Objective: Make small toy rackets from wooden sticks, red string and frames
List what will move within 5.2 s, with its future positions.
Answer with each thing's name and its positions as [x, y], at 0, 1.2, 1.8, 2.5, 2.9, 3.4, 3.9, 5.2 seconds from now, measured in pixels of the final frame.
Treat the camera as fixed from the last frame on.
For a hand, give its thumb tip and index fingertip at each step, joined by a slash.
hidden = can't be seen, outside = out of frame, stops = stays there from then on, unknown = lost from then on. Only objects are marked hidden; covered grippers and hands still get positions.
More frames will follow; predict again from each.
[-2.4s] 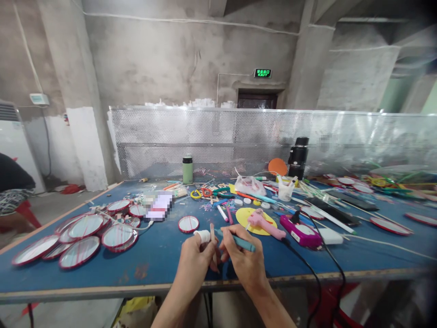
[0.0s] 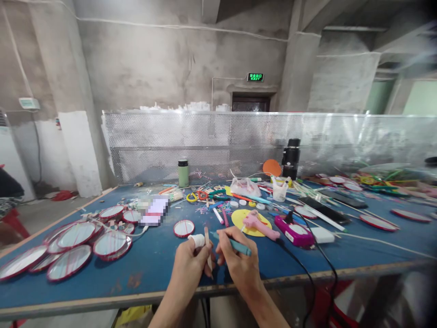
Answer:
thin wooden stick: [208, 245] [201, 239] [203, 241] [208, 247] stops
teal marker: [232, 243] [200, 219] stops
blue marker: hidden hidden [222, 188] [236, 245] [233, 252] stops
left hand: [216, 241]/[214, 257] [205, 235]/[208, 239] [207, 236]/[208, 240] [216, 242]/[216, 254] [217, 245]/[215, 261] stops
right hand: [219, 233]/[218, 244] [210, 203]/[210, 198] [218, 190]/[216, 193] [221, 237]/[218, 239] [218, 243]/[215, 246] stops

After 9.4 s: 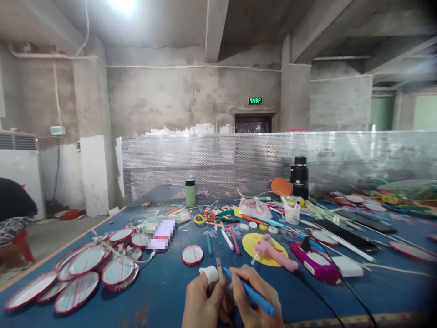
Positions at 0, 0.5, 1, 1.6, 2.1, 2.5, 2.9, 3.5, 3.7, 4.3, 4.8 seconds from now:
left hand: [229, 275]/[228, 293] [229, 279]/[227, 299] [228, 279]/[227, 299] [227, 277]/[226, 298] [225, 279]/[224, 300] stops

